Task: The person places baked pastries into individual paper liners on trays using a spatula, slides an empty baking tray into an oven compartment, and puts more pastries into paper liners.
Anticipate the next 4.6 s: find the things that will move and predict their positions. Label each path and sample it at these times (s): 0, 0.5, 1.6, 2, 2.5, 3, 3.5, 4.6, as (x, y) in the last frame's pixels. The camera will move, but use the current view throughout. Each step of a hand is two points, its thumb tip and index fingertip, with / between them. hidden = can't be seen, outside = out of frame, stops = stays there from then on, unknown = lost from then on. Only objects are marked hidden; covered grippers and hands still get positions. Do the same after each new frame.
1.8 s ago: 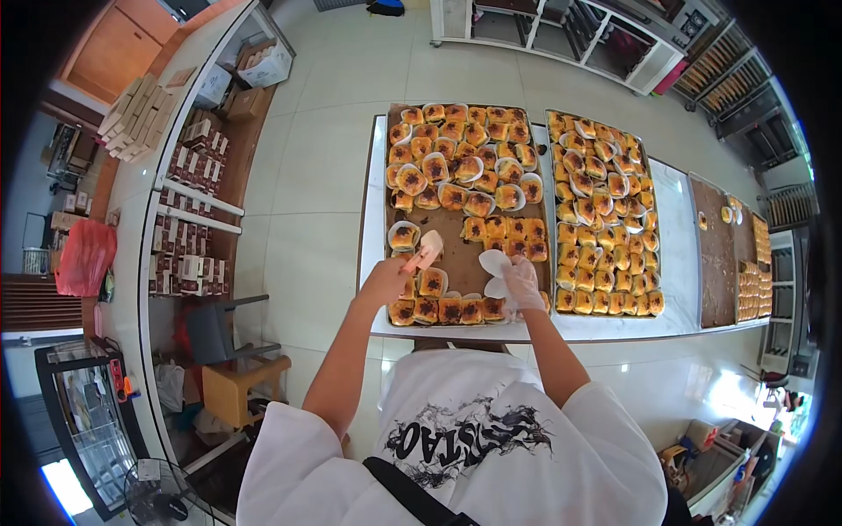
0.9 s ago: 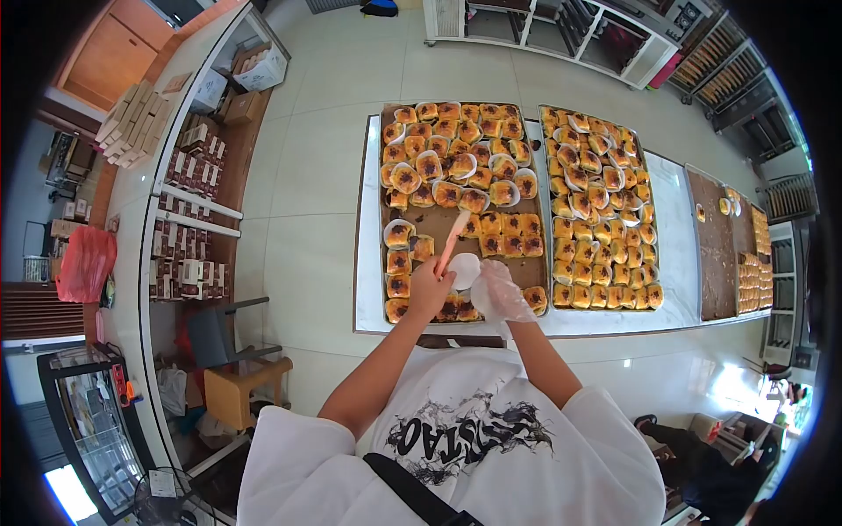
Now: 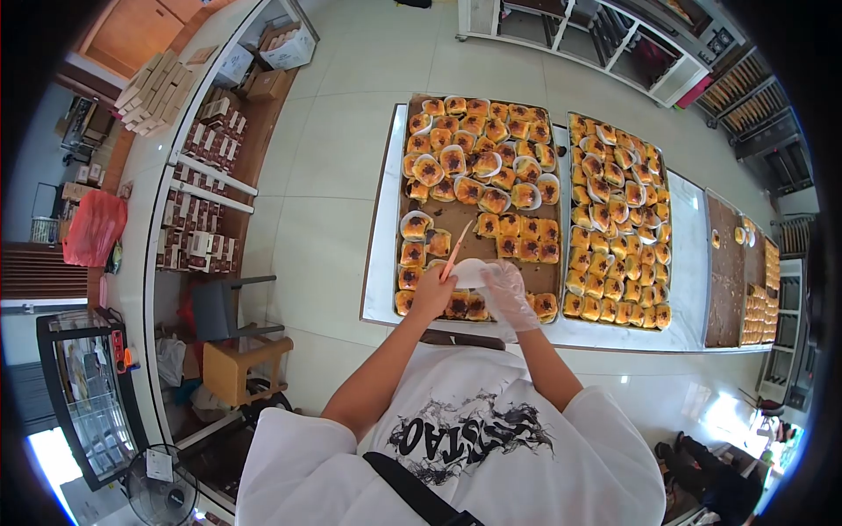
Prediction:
orange-handled spatula: (457, 250) (428, 272) (403, 270) (467, 273) (482, 237) (460, 264) (415, 250) (488, 256)
stack of white paper liners: (468, 274) (431, 224) (486, 233) (508, 237) (503, 215) (496, 235) hidden (495, 295)
golden pastry with dark topping: (488, 225) (488, 225) (488, 225) (488, 225) (490, 219) (473, 238) (441, 220) (446, 223)
left hand: (455, 277)/(448, 271) (426, 290)/(429, 286) (408, 297)/(411, 282) (460, 283)/(464, 285) (477, 251)/(479, 246) (454, 279)/(461, 272) (418, 270)/(420, 272) (486, 285)/(478, 287)
right hand: (481, 274)/(484, 270) (455, 237)/(444, 232) (429, 258)/(438, 237) (513, 244)/(518, 233) (507, 213)/(510, 214) (502, 240)/(504, 225) (431, 223)/(450, 202) (499, 295)/(504, 288)

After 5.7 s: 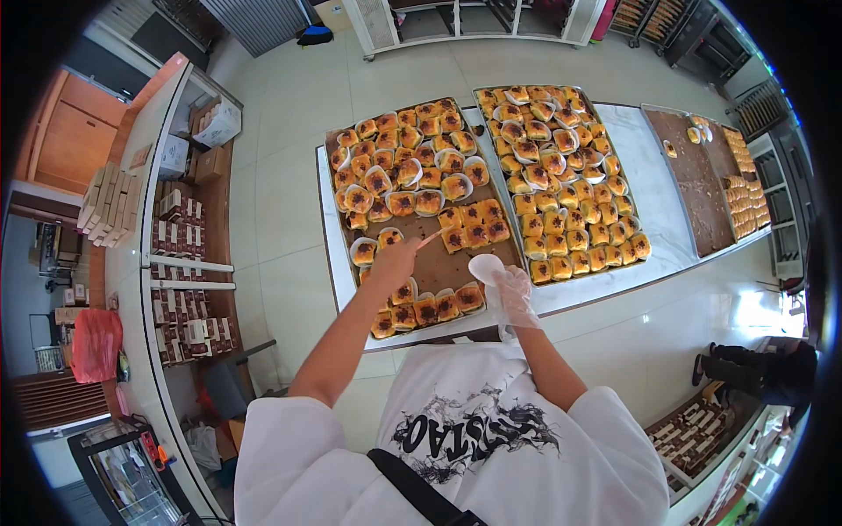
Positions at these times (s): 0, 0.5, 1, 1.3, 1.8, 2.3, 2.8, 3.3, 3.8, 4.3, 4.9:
orange-handled spatula: (425, 242) (435, 237) (439, 233) (443, 238) (446, 275) (418, 298) (390, 282) (402, 253) (411, 237) (424, 242) (438, 235)
stack of white paper liners: (485, 268) (503, 265) (498, 258) (501, 259) (473, 250) (454, 270) (432, 294) (435, 268) (434, 264) (442, 263) (450, 203)
golden pastry with dark topping: (454, 239) (454, 239) (454, 239) (455, 240) (461, 265) (429, 270) (419, 285) hidden hidden hidden (429, 284)
left hand: (412, 255)/(413, 250) (422, 250)/(424, 246) (424, 242)/(432, 235) (433, 251)/(433, 245) (442, 276)/(443, 285) (416, 306)/(422, 310) (413, 291)/(403, 290) (420, 263)/(408, 256) (432, 260)/(413, 250) (432, 259)/(425, 256) (437, 246)/(439, 246)
right hand: (493, 275)/(497, 275) (509, 268)/(510, 266) (506, 260)/(507, 258) (506, 262)/(509, 260) (480, 258)/(482, 250) (424, 280)/(427, 258) (418, 270)/(421, 262) (435, 259)/(437, 258) (437, 261)/(438, 256) (446, 259)/(443, 253) (455, 203)/(463, 206)

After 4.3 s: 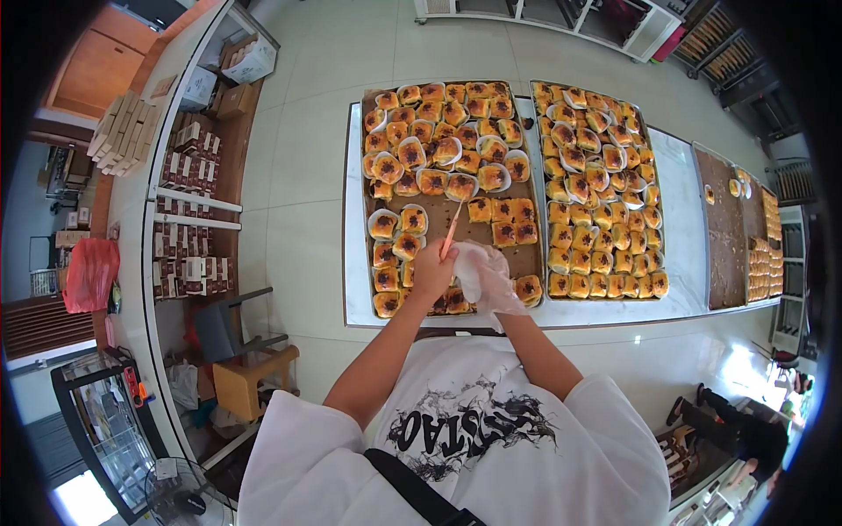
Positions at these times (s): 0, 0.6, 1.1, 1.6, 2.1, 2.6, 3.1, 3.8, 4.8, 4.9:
orange-handled spatula: (451, 231) (466, 226) (442, 262) (428, 271) (407, 261) (450, 225) (476, 233) (491, 264) (410, 263) (408, 262)
stack of white paper liners: (464, 258) (485, 194) (482, 223) (454, 262) (456, 241) (478, 250) (512, 242) (503, 239) hidden hidden
golden pastry with dark topping: (479, 210) (475, 207) (456, 235) (437, 243) (434, 250) stops
golden pastry with dark topping: (504, 234) (504, 234) (504, 234) (504, 234) (504, 234) (504, 234) (500, 242) (495, 254) (431, 227) (429, 227)
left hand: (455, 252)/(449, 246) (463, 237)/(464, 237) (436, 276)/(443, 273) (428, 281)/(432, 281) (412, 283)/(411, 279) (467, 255)/(455, 243) (470, 254)/(466, 245) (491, 267)/(489, 273) (410, 284)/(414, 281) (411, 281)/(414, 280)
right hand: (470, 254)/(468, 247) (490, 197)/(497, 200) (496, 228)/(496, 218) (439, 236)/(450, 232) (442, 242)/(450, 232) (482, 252)/(481, 250) (524, 243)/(524, 240) (514, 235)/(511, 232) (447, 248)/(425, 218) (435, 233)/(435, 197)

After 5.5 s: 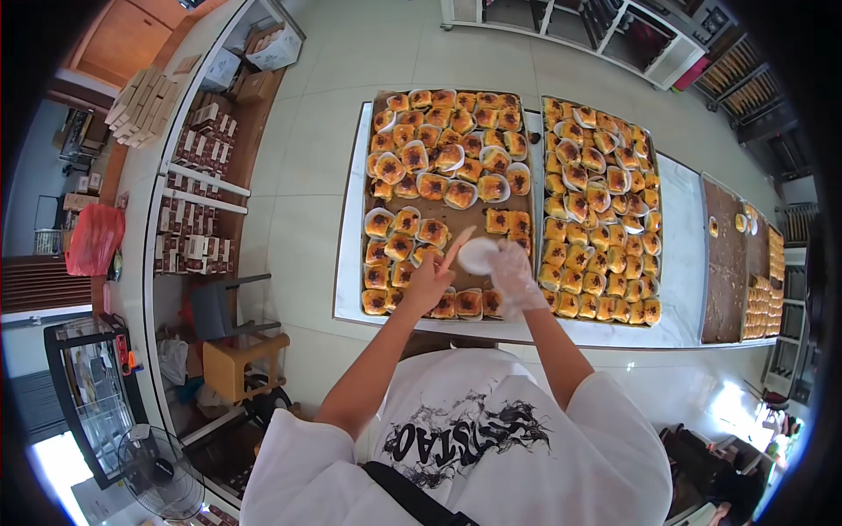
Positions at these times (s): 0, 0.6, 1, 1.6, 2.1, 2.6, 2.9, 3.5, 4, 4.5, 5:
orange-handled spatula: (455, 250) (472, 261) (441, 273) (468, 249) (504, 266) (474, 288) (436, 264) (460, 234) (503, 248) (465, 266) (419, 270)
stack of white paper liners: (478, 256) (512, 221) (500, 243) (480, 277) (517, 231) (512, 253) (505, 259) (487, 272) (512, 210) (506, 234) (500, 257)
golden pastry with dark topping: (497, 221) (489, 240) (471, 252) (465, 266) (461, 277) stops
golden pastry with dark topping: (518, 245) (518, 245) (518, 245) (518, 245) (514, 248) (492, 262) (466, 239) (459, 251) stops
golden pastry with dark topping: (518, 222) (518, 222) (518, 222) (518, 222) (518, 222) (518, 222) (518, 222) (518, 222) (511, 232) (475, 232) (455, 225)
left hand: (447, 269)/(442, 266) (468, 270)/(476, 267) (442, 294)/(446, 292) (477, 284)/(469, 268) (509, 275)/(513, 274) (472, 301)/(480, 296) (440, 289)/(444, 284) (478, 270)/(465, 254) (507, 259)/(507, 259) (467, 281)/(470, 276) (414, 295)/(415, 278)
right hand: (494, 263)/(494, 259) (523, 226)/(522, 223) (458, 265)/(466, 249) (475, 270)/(479, 268) (528, 242)/(527, 230) (509, 259)/(509, 242) (456, 261)/(459, 235) (486, 276)/(491, 260) (526, 219)/(525, 209) (469, 239)/(474, 223) (469, 238)/(475, 222)

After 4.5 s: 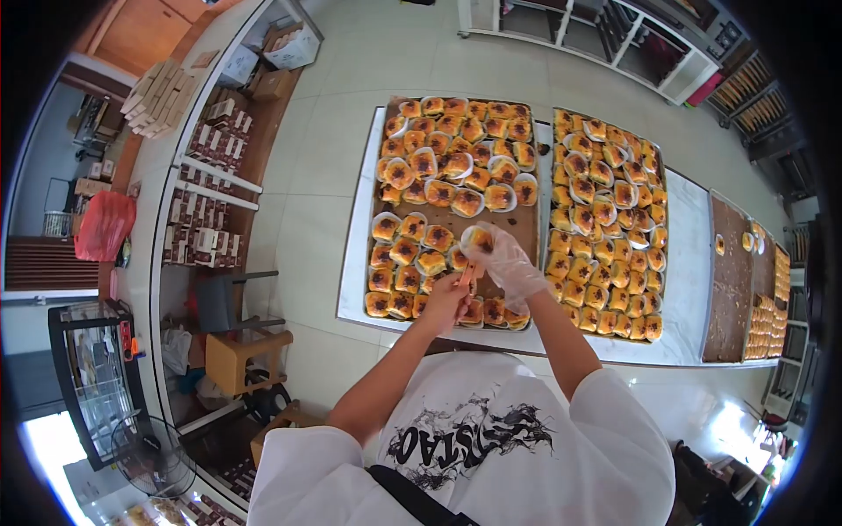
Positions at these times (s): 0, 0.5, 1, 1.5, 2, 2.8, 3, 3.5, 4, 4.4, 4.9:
orange-handled spatula: (468, 274) (423, 275) (486, 284) (487, 284) (487, 284) (487, 284) (487, 284) (487, 284) (487, 284) (496, 276) (508, 286)
stack of white paper liners: (510, 243) (503, 266) (496, 289) (496, 289) (496, 289) (496, 289) (496, 289) (496, 289) (496, 289) (499, 288) (507, 298)
golden pastry with dark topping: (479, 241) (461, 233) (461, 233) (461, 233) hidden hidden hidden hidden hidden hidden hidden
left hand: (468, 289)/(471, 284) (416, 299)/(418, 283) (460, 325)/(475, 299) (353, 316)/(349, 302) (282, 372)/(281, 372) (245, 260)/(245, 260) (248, 204)/(250, 203) (276, 121)/(279, 119) (355, 50)/(355, 52) (449, 30)/(450, 34) (464, 37)/(463, 39)
right hand: (473, 247)/(479, 232) (472, 246)/(479, 231) (507, 305)/(515, 295) (438, 307)/(444, 304) (303, 270)/(307, 272) (279, 170)/(286, 174) (282, 128)/(290, 130) (341, 79)/(343, 86) (420, 77)/(421, 84) (496, 246)/(493, 254) (518, 258)/(520, 272)

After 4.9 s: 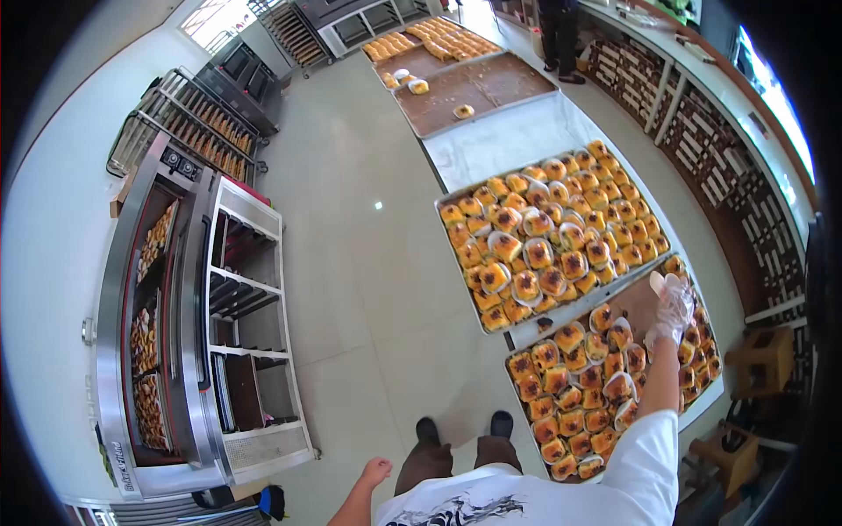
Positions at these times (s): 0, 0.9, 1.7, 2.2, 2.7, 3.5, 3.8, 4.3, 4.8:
orange-handled spatula: (663, 288) (358, 233) (304, 135) (223, 86) (322, 103) (360, 91) (342, 103) (346, 108) (341, 118)
stack of white paper liners: (671, 283) (357, 241) (306, 139) (226, 84) (321, 107) (357, 93) (338, 106) (343, 111) (339, 119)
small dark-topped pastry in paper liner: (463, 112) (463, 112) (463, 112) (463, 112) (463, 112) (457, 101) (445, 76) (432, 75) (411, 59)
left hand: (391, 465)/(390, 465) (354, 242)/(344, 231) (306, 129)/(306, 128) (231, 83)/(231, 86) (319, 101)/(319, 101) (354, 88)/(355, 88) (338, 102)/(337, 102) (342, 106)/(340, 106) (342, 110)/(336, 116)
right hand: (671, 290)/(678, 282) (334, 223)/(336, 234) (430, 84)/(437, 89) (237, 131)/(240, 132) (471, 65)/(478, 66) (447, 93)/(458, 90) (435, 73)/(447, 68) (427, 73)/(439, 65) (415, 58)/(421, 50)

